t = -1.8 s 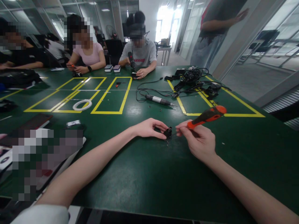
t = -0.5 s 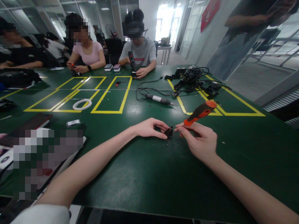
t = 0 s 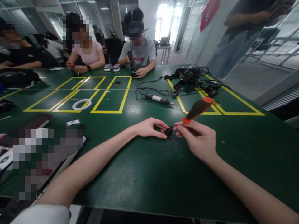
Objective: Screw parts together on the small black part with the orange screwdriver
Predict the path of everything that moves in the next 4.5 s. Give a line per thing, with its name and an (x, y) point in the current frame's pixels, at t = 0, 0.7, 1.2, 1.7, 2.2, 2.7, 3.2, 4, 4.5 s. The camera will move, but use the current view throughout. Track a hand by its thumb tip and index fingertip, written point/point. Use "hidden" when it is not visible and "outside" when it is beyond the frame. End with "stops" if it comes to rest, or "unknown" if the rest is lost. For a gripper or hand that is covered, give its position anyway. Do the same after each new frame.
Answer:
orange and black screwdriver: (194, 113) (191, 118) (194, 113) (192, 111) (193, 114) (190, 113) (191, 114) (184, 111) (188, 110)
right hand: (177, 126)/(174, 127) (173, 128)/(175, 133) (178, 127)/(180, 126) (179, 124)/(177, 124) (179, 125)/(178, 127) (179, 126)/(179, 126) (176, 126)/(178, 126) (177, 124)/(174, 126) (179, 123)/(175, 127)

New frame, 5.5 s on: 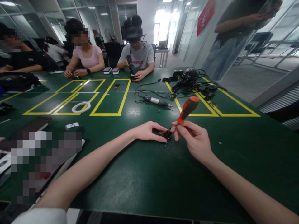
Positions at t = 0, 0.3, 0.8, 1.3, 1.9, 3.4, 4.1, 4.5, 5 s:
orange and black screwdriver: (185, 112) (190, 117) (190, 117) (188, 117) (187, 115) (190, 115) (186, 113) (188, 115) (188, 116)

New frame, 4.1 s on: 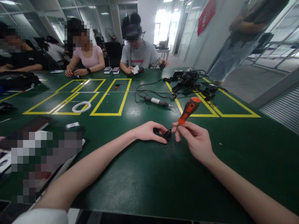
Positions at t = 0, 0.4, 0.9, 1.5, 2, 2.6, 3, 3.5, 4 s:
left hand: (166, 144)/(169, 135) (166, 145)/(169, 136) (166, 145)/(170, 134) (166, 145)/(169, 135) (166, 144)/(169, 135) (166, 145)/(169, 135) (166, 144)/(169, 132) (166, 142)/(169, 134) (169, 129)/(171, 117)

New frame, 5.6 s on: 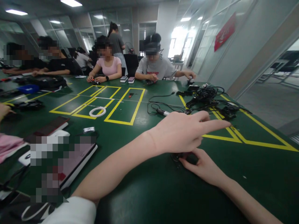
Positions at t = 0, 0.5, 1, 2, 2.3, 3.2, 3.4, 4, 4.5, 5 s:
orange and black screwdriver: hidden (195, 133) (197, 124) hidden hidden (188, 141) stops
small black part: (177, 157) (179, 161) (179, 158) (179, 157) (179, 158) (181, 159) stops
left hand: (196, 132)/(223, 123) (198, 138)/(218, 132) (198, 135)/(217, 132) (195, 138)/(220, 132) (194, 138)/(224, 130) (195, 138)/(222, 132) (193, 139)/(219, 132) (197, 140)/(221, 133) (195, 137)/(224, 129) (194, 138)/(228, 131)
right hand: (181, 157)/(178, 155) (178, 158)/(176, 155) (174, 159)/(173, 155) stops

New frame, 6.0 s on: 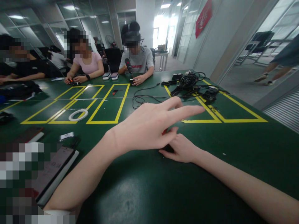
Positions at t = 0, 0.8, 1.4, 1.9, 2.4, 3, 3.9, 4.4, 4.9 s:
left hand: (171, 127)/(201, 112) (170, 127)/(196, 118) (169, 129)/(197, 118) (170, 129)/(195, 120) (170, 130)/(195, 121) (170, 131)/(195, 120) (169, 130)/(193, 123) (168, 130)/(194, 122) (168, 130)/(190, 124)

